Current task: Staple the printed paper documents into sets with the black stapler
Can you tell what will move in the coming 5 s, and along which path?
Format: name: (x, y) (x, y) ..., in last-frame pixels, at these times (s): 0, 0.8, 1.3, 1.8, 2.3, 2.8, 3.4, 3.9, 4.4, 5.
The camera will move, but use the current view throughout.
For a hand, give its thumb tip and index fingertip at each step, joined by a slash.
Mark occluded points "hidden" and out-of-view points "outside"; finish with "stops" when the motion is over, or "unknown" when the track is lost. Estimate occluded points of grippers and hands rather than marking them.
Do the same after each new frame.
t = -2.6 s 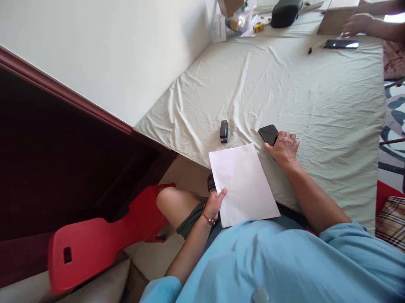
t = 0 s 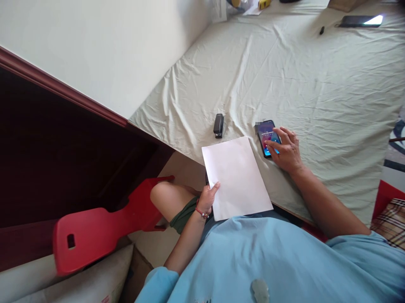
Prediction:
white paper sheets: (236, 178) (237, 178) (238, 178) (238, 179) (237, 176) (228, 174) (230, 172) (236, 171) (234, 173) (237, 177)
left hand: (222, 182)/(224, 183) (223, 182)/(225, 183) (224, 181)/(225, 182) (223, 182)/(225, 184) (223, 180)/(224, 181) (214, 183)/(215, 181) (213, 184)/(215, 182) (212, 178)/(209, 181) unknown
right hand: (268, 147)/(265, 145) (268, 147)/(266, 146) (279, 140)/(275, 137) (286, 136)/(282, 136) (291, 136)/(285, 135) (259, 159)/(256, 153) (254, 167)/(246, 170) (249, 166)/(247, 170) (253, 164)/(256, 171) (253, 164)/(256, 172)

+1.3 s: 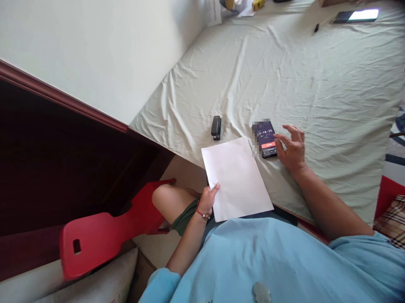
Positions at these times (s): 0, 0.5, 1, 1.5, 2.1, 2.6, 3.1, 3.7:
white paper sheets: (237, 179) (236, 180) (236, 177) (226, 175) (228, 174) (234, 173) (232, 174) (235, 178)
left hand: (222, 183)/(224, 184) (222, 183)/(224, 186) (221, 181)/(224, 182) (213, 185)/(214, 183) (211, 187)/(214, 185) (210, 180)/(208, 183) unknown
right hand: (276, 140)/(272, 137) (283, 136)/(280, 135) (287, 135)/(282, 135) (256, 160)/(253, 154) (251, 168)/(243, 171) (247, 167)/(246, 171) (250, 165)/(254, 172) (251, 165)/(254, 173)

